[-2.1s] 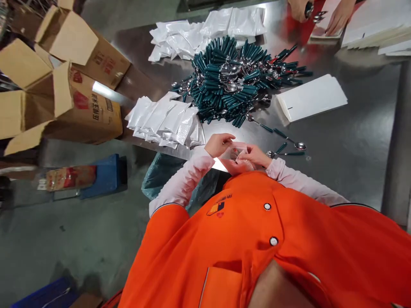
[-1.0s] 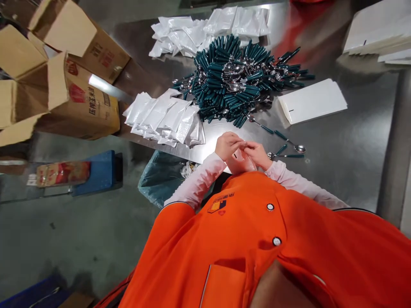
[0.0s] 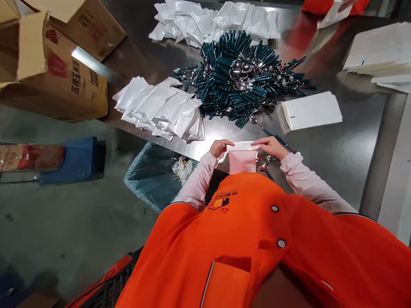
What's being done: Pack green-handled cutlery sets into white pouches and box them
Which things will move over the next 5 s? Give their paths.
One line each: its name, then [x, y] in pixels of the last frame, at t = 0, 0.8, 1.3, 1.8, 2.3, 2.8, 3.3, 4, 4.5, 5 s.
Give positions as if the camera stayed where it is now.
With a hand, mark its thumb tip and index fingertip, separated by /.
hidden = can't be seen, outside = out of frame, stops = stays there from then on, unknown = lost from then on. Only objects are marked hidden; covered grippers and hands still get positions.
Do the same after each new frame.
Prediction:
white pouch: [242, 158] [200, 117] [156, 106] stops
bunch of green-handled cutlery: [277, 144] [277, 144] [277, 144] [285, 151] [284, 145] [270, 143] [262, 144] [264, 149] [264, 151] [249, 140]
left hand: [230, 143]/[233, 146] [185, 120]/[185, 114] unknown
right hand: [255, 146]/[252, 146] [253, 138]/[252, 138] [256, 160]/[256, 161] [294, 155]/[297, 154] [283, 153]/[286, 158] [270, 150]/[269, 156] unknown

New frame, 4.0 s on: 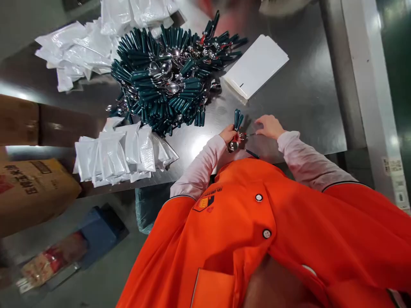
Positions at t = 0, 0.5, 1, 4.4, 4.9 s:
bunch of green-handled cutlery: [236, 131] [236, 135] [215, 135] hidden hidden
left hand: [239, 135]/[241, 129] [239, 138]/[243, 132] [224, 132]/[220, 132] unknown
right hand: [252, 130]/[256, 126] [243, 124]/[241, 129] [250, 153]/[253, 150] [131, 105]/[129, 104] [124, 114]/[125, 116]

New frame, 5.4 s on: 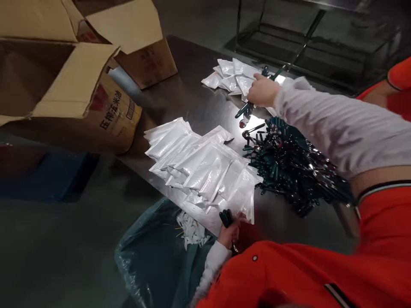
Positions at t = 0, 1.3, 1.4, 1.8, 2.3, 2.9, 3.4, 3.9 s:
bunch of green-handled cutlery: [229, 227] [319, 272] [317, 262] [325, 263] [318, 263] [336, 256] [341, 271] [316, 264]
small bunch of green-handled spoons: [252, 101] [363, 274] [363, 274] [363, 274] [344, 259] [354, 265] [376, 281] [332, 261]
left hand: [243, 220]/[236, 226] [321, 249]/[329, 272] [323, 245]/[328, 264] [330, 243]/[331, 258] [326, 254]/[332, 262] [353, 274]/[341, 262] [367, 292]/[344, 273] [334, 267]/[315, 263]
right hand: [256, 98]/[258, 102] [351, 282]/[348, 280] [353, 286]/[350, 288] [336, 289]/[342, 296] [351, 264]/[346, 254] [363, 277]/[355, 273] [352, 250]/[350, 243] [342, 254]/[333, 249]

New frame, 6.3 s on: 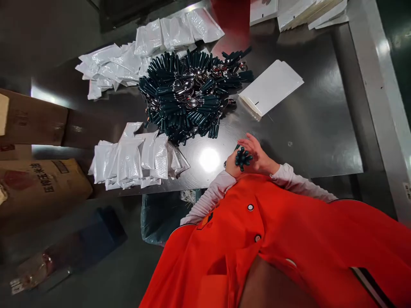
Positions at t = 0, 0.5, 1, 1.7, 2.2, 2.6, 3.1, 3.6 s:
white pouch: [271, 88] [271, 88] [271, 86] [263, 140] [262, 138] [253, 164] [234, 178] [248, 174]
bunch of green-handled cutlery: [241, 157] [245, 161] [217, 139] [232, 158] [230, 155] [217, 148] [227, 154] [236, 159]
right hand: [248, 167]/[242, 137] [249, 126]/[249, 122] [257, 110]/[257, 101] [244, 146]/[241, 147] [238, 153]/[238, 149] [234, 161]/[233, 154] [227, 170]/[226, 159] [242, 166]/[240, 159]

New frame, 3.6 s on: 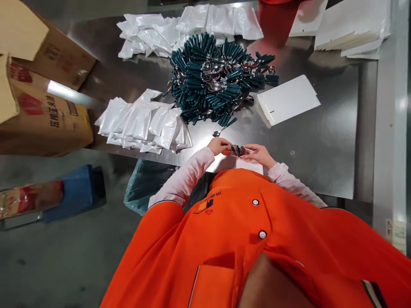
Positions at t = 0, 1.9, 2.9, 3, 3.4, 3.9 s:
white pouch: [245, 165] [243, 146] [234, 155] [233, 151] [238, 141] [240, 142]
left hand: [230, 150]/[232, 148] [244, 127]/[244, 126] [247, 131]/[246, 132] [238, 117]/[238, 120] [230, 125]/[228, 122] [227, 129]/[231, 130]
right hand: [242, 156]/[242, 151] [249, 133]/[249, 138] [242, 139]/[242, 141] [243, 137]/[246, 141] [247, 133]/[250, 138] [254, 130]/[250, 129]

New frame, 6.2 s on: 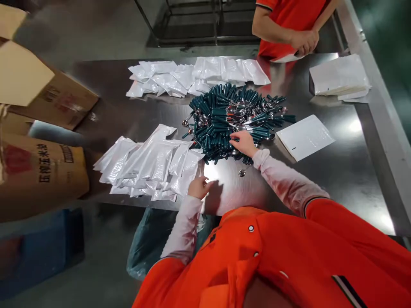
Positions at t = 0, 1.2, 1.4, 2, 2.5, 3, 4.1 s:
bunch of green-handled cutlery: hidden [224, 118] [225, 142] [235, 169] [259, 171] [258, 172] [287, 202]
left hand: [217, 175]/[214, 173] [233, 181]/[230, 176] [237, 158]/[219, 144] [250, 164]/[248, 157] [273, 169]/[267, 161] [266, 172]/[264, 158] [286, 190]/[281, 194]
right hand: [230, 141]/[228, 137] [220, 127]/[220, 124] [223, 150]/[223, 146] [260, 168]/[250, 168] [275, 185]/[277, 172] [277, 181]/[278, 171] unknown

